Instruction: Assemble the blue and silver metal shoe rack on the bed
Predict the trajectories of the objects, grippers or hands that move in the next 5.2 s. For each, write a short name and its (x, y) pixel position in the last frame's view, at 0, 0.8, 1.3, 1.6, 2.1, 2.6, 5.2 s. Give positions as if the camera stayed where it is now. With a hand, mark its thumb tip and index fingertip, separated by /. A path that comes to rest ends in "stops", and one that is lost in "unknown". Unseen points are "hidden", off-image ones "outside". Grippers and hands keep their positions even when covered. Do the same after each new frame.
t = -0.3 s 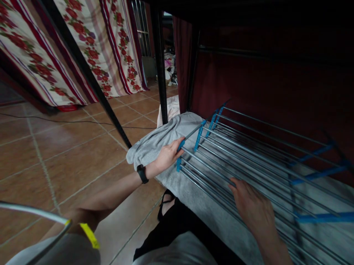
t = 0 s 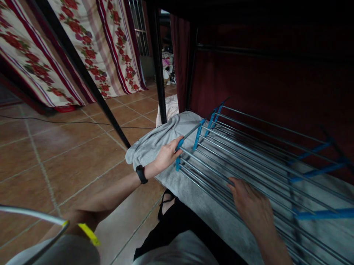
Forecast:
left hand: (182, 151)/(183, 138) (180, 151)/(183, 138) (180, 151)/(184, 138) (180, 151)/(183, 138) (180, 151)/(182, 137) (181, 150)/(182, 138) (180, 170)/(181, 168)

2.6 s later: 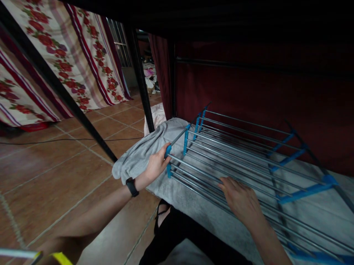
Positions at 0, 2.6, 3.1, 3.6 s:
blue and silver metal shoe rack: (233, 163) (235, 168) (237, 170) (231, 167)
left hand: (170, 157)/(170, 144) (172, 176)/(173, 174) stops

